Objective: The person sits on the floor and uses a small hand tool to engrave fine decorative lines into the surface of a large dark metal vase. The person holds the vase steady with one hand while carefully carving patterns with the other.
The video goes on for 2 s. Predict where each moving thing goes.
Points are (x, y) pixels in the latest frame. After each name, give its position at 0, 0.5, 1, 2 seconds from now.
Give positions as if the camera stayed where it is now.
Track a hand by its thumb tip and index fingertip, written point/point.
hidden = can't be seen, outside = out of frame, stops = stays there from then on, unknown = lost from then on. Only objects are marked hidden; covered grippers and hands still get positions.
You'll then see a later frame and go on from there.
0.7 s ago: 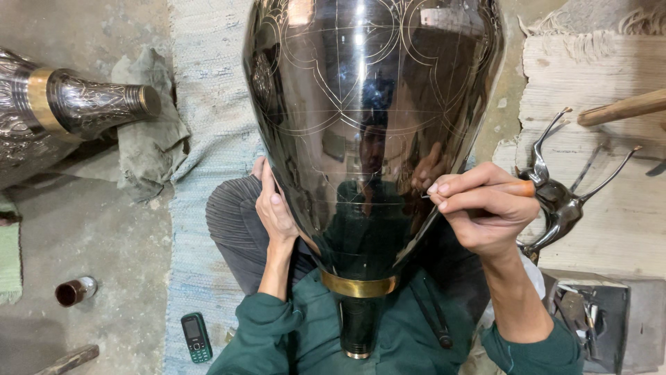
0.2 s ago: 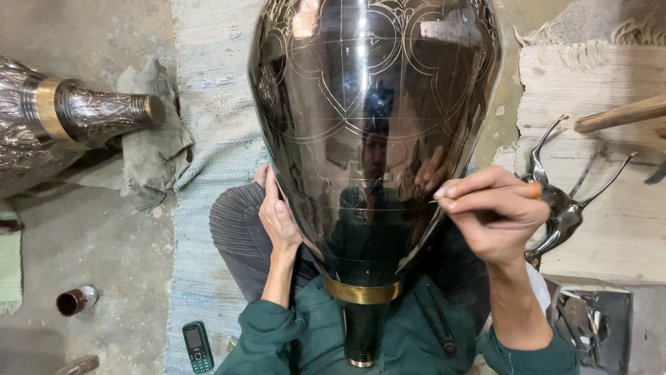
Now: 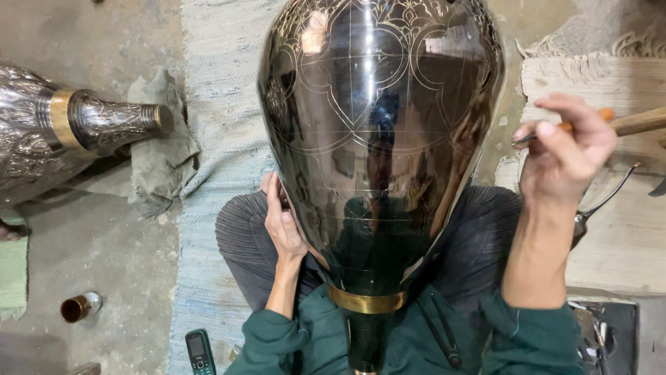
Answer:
orange-handled engraving tool: (564, 127) (554, 122) (544, 117) (489, 179)
left hand: (282, 212)/(272, 175) (284, 219)/(280, 176) (289, 202)/(299, 199) (281, 214)/(256, 193)
right hand: (548, 127)/(547, 107) (502, 31)/(477, 37) (522, 107)/(535, 86) (450, 158)/(461, 156)

